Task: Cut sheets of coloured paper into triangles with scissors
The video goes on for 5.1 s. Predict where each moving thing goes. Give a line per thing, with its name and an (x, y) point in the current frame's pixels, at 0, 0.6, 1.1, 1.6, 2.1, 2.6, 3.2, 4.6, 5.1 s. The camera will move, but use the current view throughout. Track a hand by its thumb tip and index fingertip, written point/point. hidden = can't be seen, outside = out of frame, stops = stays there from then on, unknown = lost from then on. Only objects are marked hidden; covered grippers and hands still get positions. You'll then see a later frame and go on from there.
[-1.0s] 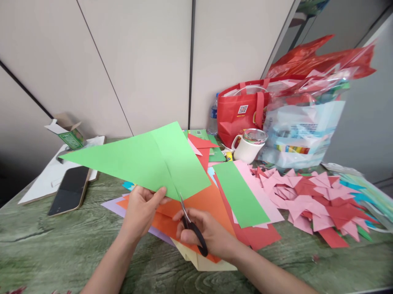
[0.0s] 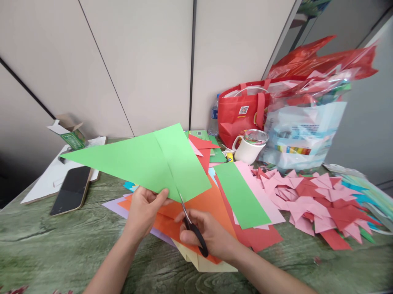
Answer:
left hand: (171, 189)/(161, 190) (171, 189)/(163, 188) (172, 189)/(163, 188) (171, 189)/(162, 190) (174, 190)/(164, 188) (178, 193)/(168, 185) (181, 197)/(174, 196) (187, 201)/(184, 209) (185, 199)/(182, 206)

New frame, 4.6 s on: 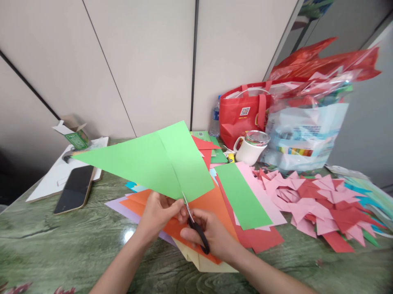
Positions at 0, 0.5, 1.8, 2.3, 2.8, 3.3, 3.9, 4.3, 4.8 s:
folded green paper sheet: (160, 162) (160, 161) (161, 164) (161, 164) (163, 164) (166, 169) (171, 174) stops
left hand: (189, 201)/(185, 209) (187, 199)/(183, 205) (184, 199)/(183, 214) (184, 199)/(184, 216) (179, 194)/(177, 199) (186, 201)/(182, 204) (186, 201)/(182, 203) (185, 201)/(181, 206) (185, 202)/(181, 208)
right hand: (180, 240)/(183, 226) (178, 237)/(185, 228) (182, 237)/(185, 224) (180, 236)/(187, 226) (179, 234)/(185, 223) (183, 238)/(185, 221) (183, 232)/(181, 222) stops

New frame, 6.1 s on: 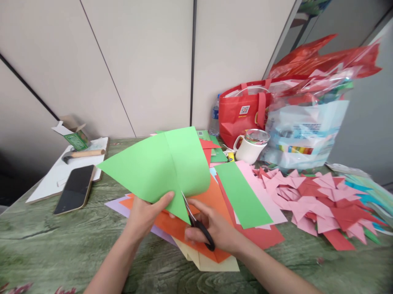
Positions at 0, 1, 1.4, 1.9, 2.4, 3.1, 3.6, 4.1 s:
folded green paper sheet: (165, 168) (166, 175) (168, 175) (169, 176) (168, 176) (168, 176) (161, 174) hidden
black-handled scissors: (196, 223) (201, 224) (201, 224) (201, 224) (201, 225) (201, 223) (201, 217) (200, 212)
left hand: (173, 192)/(167, 176) (179, 197)/(173, 182) (179, 197)/(174, 182) (181, 199)/(175, 184) (182, 198)/(175, 182) (182, 198)/(174, 181) (177, 194)/(175, 190) unknown
right hand: (184, 240)/(178, 204) (182, 239)/(184, 223) (181, 238)/(185, 223) (180, 236)/(183, 217) (180, 235)/(182, 217) (180, 233)/(183, 222) (182, 230)/(185, 218) (185, 226)/(186, 217)

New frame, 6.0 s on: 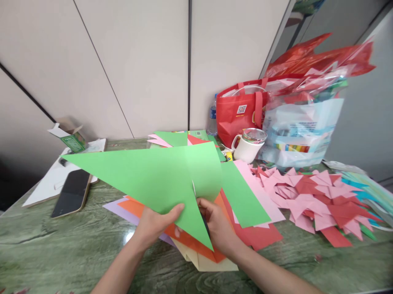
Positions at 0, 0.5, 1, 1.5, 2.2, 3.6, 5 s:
folded green paper sheet: (167, 181) (167, 181) (167, 180) (169, 183) (172, 186) (175, 187) (181, 191)
black-handled scissors: (201, 212) (201, 213) (201, 212) (200, 204) (205, 211) (206, 202) (208, 197)
left hand: (183, 204)/(178, 202) (184, 205)/(179, 202) (183, 205)/(179, 205) (184, 207)/(180, 202) (193, 212)/(187, 214) (170, 193)/(162, 178) (174, 196)/(164, 179)
right hand: (186, 220)/(186, 214) (187, 219)/(186, 214) (188, 215)/(186, 214) (187, 217)/(187, 210) (188, 217)/(191, 206) (189, 211)/(189, 199) (192, 210)/(192, 198)

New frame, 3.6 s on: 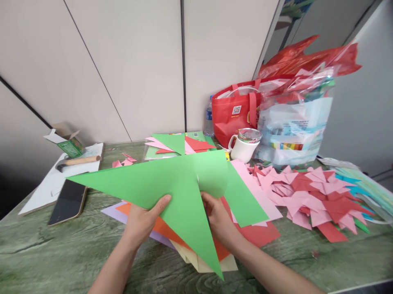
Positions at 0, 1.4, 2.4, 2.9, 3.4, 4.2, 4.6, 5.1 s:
folded green paper sheet: (173, 189) (178, 193) (180, 193) (179, 198) (180, 196) stops
black-handled scissors: (203, 203) (205, 198) (205, 196) (209, 193) (206, 193) stops
left hand: (168, 195)/(160, 180) (171, 198)/(161, 181) (172, 199)/(161, 181) stops
right hand: (187, 212)/(187, 201) (189, 211)/(190, 199) (190, 210)/(194, 201) (194, 209)/(196, 196) (191, 208)/(194, 198) (191, 209)/(192, 197) (191, 209)/(193, 199) (191, 209)/(195, 200)

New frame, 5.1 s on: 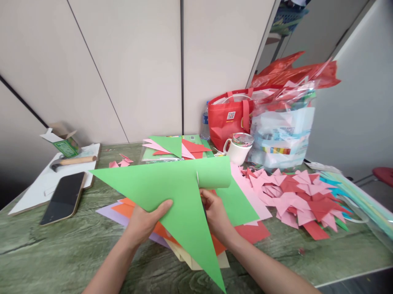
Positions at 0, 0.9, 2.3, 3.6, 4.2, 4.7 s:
left hand: (168, 200)/(161, 184) (170, 201)/(164, 186) (169, 202)/(161, 185) (174, 206)/(170, 198) stops

